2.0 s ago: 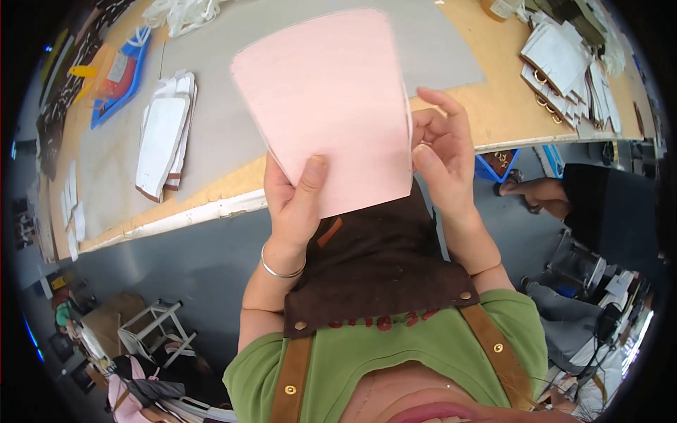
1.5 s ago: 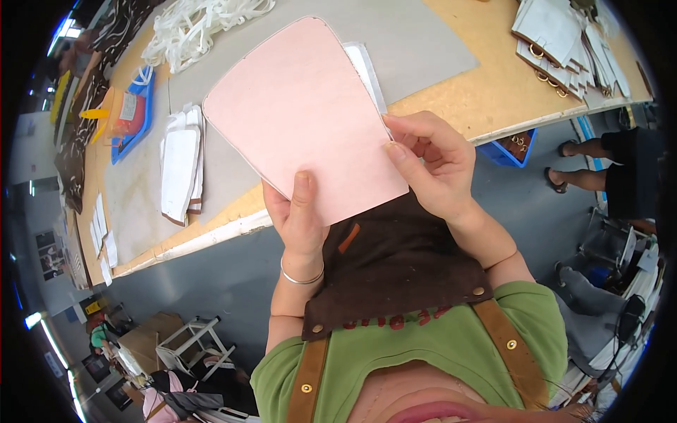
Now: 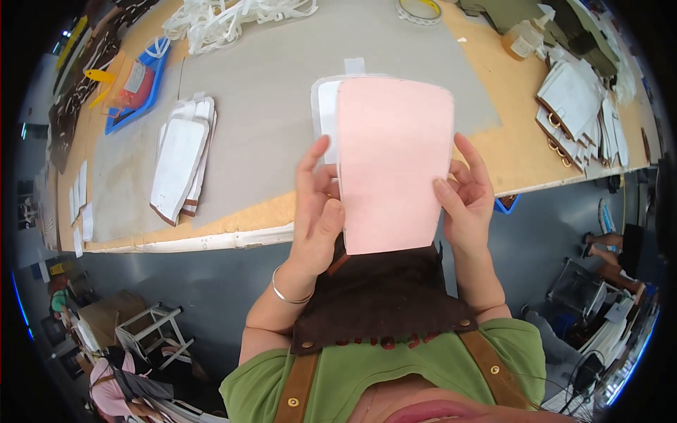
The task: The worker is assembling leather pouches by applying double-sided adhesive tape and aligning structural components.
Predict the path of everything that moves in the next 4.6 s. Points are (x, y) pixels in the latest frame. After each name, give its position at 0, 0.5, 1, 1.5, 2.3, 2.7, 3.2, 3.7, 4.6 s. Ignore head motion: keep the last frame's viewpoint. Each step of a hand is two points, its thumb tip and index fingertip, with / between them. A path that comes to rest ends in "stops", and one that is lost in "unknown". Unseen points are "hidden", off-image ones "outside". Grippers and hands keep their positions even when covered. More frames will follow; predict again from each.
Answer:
pink stiffener panel: (394, 164) (391, 153) (369, 155) (366, 140) stops
left hand: (346, 194)/(333, 144) (345, 186)/(338, 155) (330, 180)/(319, 154) (329, 161)/(322, 134) (330, 165)/(321, 138) (330, 167)/(320, 141) (330, 166)/(320, 142) (329, 165)/(321, 143) (330, 160)/(322, 139)
right hand: (437, 182)/(456, 137) (432, 175)/(444, 139) (418, 169)/(421, 136) (411, 152)/(413, 122) stops

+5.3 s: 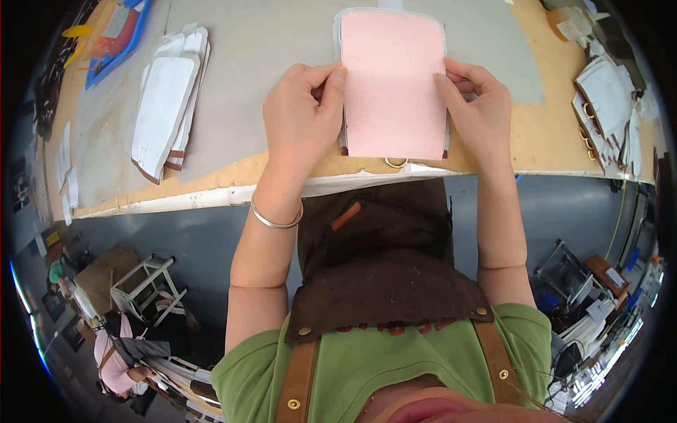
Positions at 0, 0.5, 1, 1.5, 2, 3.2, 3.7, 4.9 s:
pink stiffener panel: (394, 82) (393, 77) (393, 85) (409, 90) (414, 95) (423, 78) (421, 104) (414, 114)
brown leather piece with white backing, tab and ring: (394, 87) (394, 87) (394, 87) (394, 87) (413, 85) (430, 60) (428, 96) (418, 106)
left hand: (340, 76)/(341, 74) (342, 73)/(340, 65) (341, 94)/(333, 76) (397, 87)/(407, 50) (397, 86)/(400, 53) (411, 23)/(404, 2) (408, 58)/(417, 26) (386, 69)/(396, 29)
right hand: (441, 79)/(445, 68) (437, 72)/(444, 62) (445, 94)/(449, 75) (408, 4)/outside (401, 11)/(413, 10) (458, 24)/outside (484, 63)/(471, 42) (483, 74)/(476, 50)

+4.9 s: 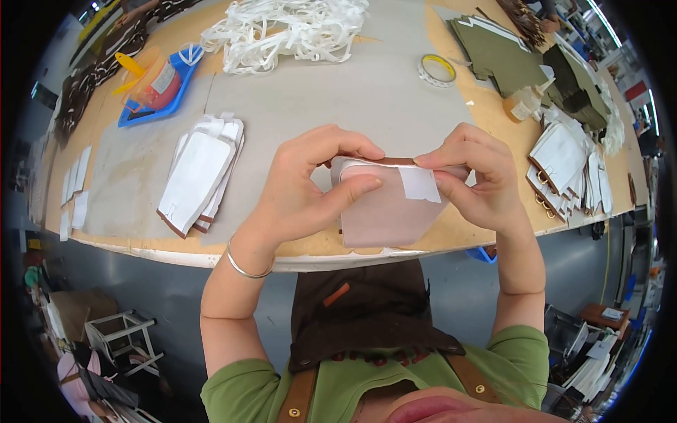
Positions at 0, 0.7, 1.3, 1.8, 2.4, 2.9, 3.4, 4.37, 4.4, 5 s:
pink stiffener panel: (388, 206) (407, 187) (440, 193) (418, 270) (408, 274) (408, 270) (403, 272) (410, 269) stops
brown leather piece with white backing, tab and ring: (388, 201) (402, 183) (442, 205) (421, 267) (411, 271) (411, 267) (406, 269) (412, 265) stops
left hand: (372, 179)/(379, 156) (389, 200)/(398, 168) (368, 207)/(365, 184) (385, 258)/(383, 247) (390, 260)/(388, 249) (377, 261)/(372, 247) (376, 262)/(370, 250) (367, 265)/(358, 251) stops
right hand: (433, 176)/(424, 163) (472, 168)/(445, 158) (517, 183)/(532, 160) (432, 248)/(427, 204) (414, 248)/(405, 235) (421, 247)/(414, 230) (419, 250)/(412, 240) (457, 254)/(457, 239) (456, 255)/(456, 239) (455, 253)/(449, 241)

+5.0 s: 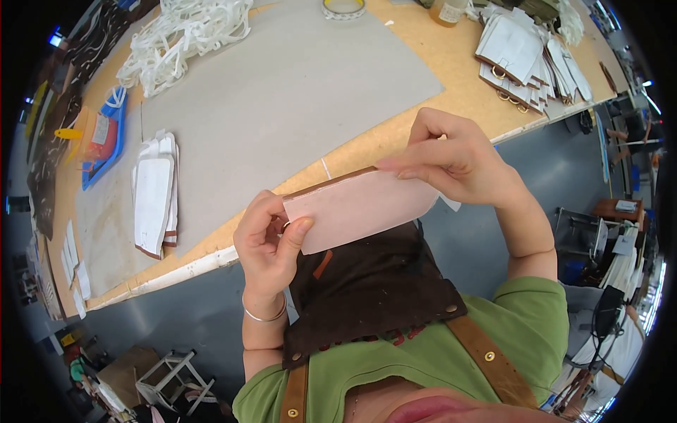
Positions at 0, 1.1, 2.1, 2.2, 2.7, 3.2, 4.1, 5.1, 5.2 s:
pink stiffener panel: (362, 208) (367, 200) (305, 120) (318, 144) (330, 144) (336, 144) (345, 143) stops
brown leather piece with white backing, tab and ring: (360, 203) (365, 195) (304, 110) (316, 131) (326, 136) (333, 140) stops
left hand: (312, 219)/(298, 210) (306, 220)/(295, 209) (251, 120)/(190, 63) (298, 116)/(286, 68) (335, 123)/(328, 110) (331, 123)/(347, 114) (344, 122)/(347, 119) (345, 124)/(341, 111) (344, 128)/(342, 112)
right hand: (409, 177)/(392, 166) (424, 168)/(420, 152) (382, 104)/(357, 46) (360, 112)/(326, 65) (366, 109)/(364, 100) (361, 100)/(364, 102) (369, 121)/(367, 105) (371, 108)/(369, 109) (371, 107)/(369, 108)

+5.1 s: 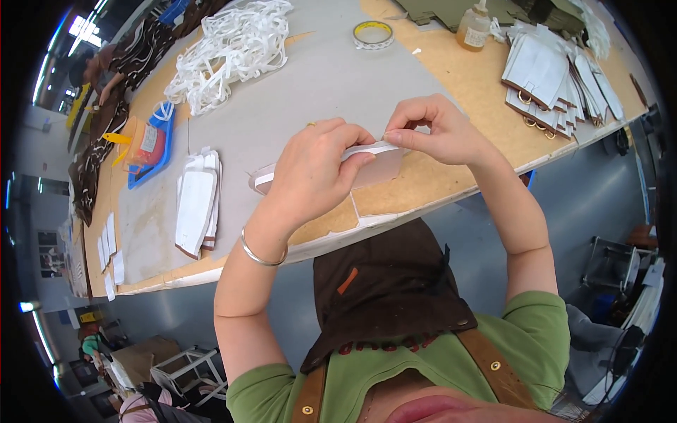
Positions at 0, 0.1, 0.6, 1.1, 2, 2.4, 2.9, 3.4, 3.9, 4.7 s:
pink stiffener panel: (365, 172) (365, 174) (367, 173) (367, 173) (370, 175) (359, 176) (358, 177) (346, 176) (344, 175) (327, 180)
brown leather piece with white backing, tab and ring: (360, 167) (360, 168) (364, 168) (364, 167) (370, 169) (362, 165) (358, 170) (348, 165) (343, 167) (323, 171)
left hand: (366, 156)/(362, 143) (365, 160)/(363, 144) (367, 158)/(368, 148) (366, 159)/(370, 150) (361, 159)/(370, 153) (351, 160)/(350, 152) (347, 158)/(352, 152) (332, 157)/(329, 154) (321, 156)/(324, 151) (312, 162)/(312, 154)
right hand: (390, 141)/(390, 141) (390, 140)/(390, 140) (399, 158)/(397, 146) (399, 156)/(394, 148) (396, 157)/(391, 148) (395, 156)/(394, 145) (380, 149)/(376, 145) (368, 152)/(361, 141) (367, 146)/(358, 148) (338, 152)/(339, 147)

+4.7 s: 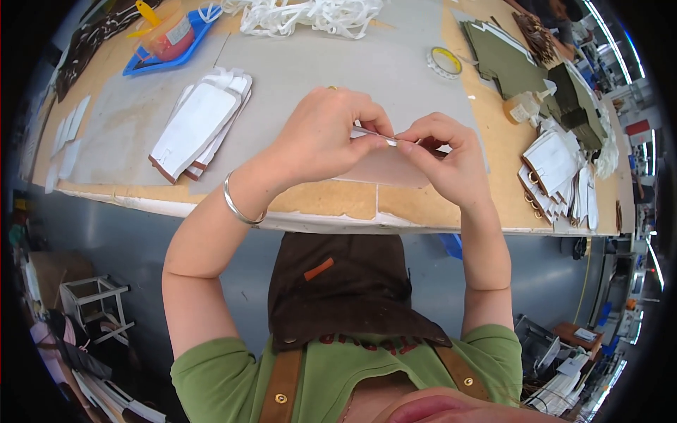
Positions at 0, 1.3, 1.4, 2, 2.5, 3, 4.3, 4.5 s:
pink stiffener panel: (381, 164) (378, 165) (373, 163) (366, 163) (358, 162) (351, 163) hidden hidden
brown leather piece with white backing, tab and ring: (381, 154) (378, 155) (373, 154) (366, 158) (358, 157) (350, 158) (400, 230) (396, 247)
left hand: (377, 141)/(381, 133) (363, 138)/(370, 134) (362, 139)/(366, 131) (351, 136)/(359, 133) (343, 140)/(349, 138) (337, 141)/(343, 138) (357, 263)/(348, 237) (382, 238)/(382, 205)
right hand: (406, 146)/(407, 142) (401, 147)/(405, 144) (401, 146)/(405, 142) (392, 141)/(386, 139) (379, 141)/(378, 138) (367, 141)/(367, 138) (430, 219)/(434, 202) (411, 242)/(413, 224)

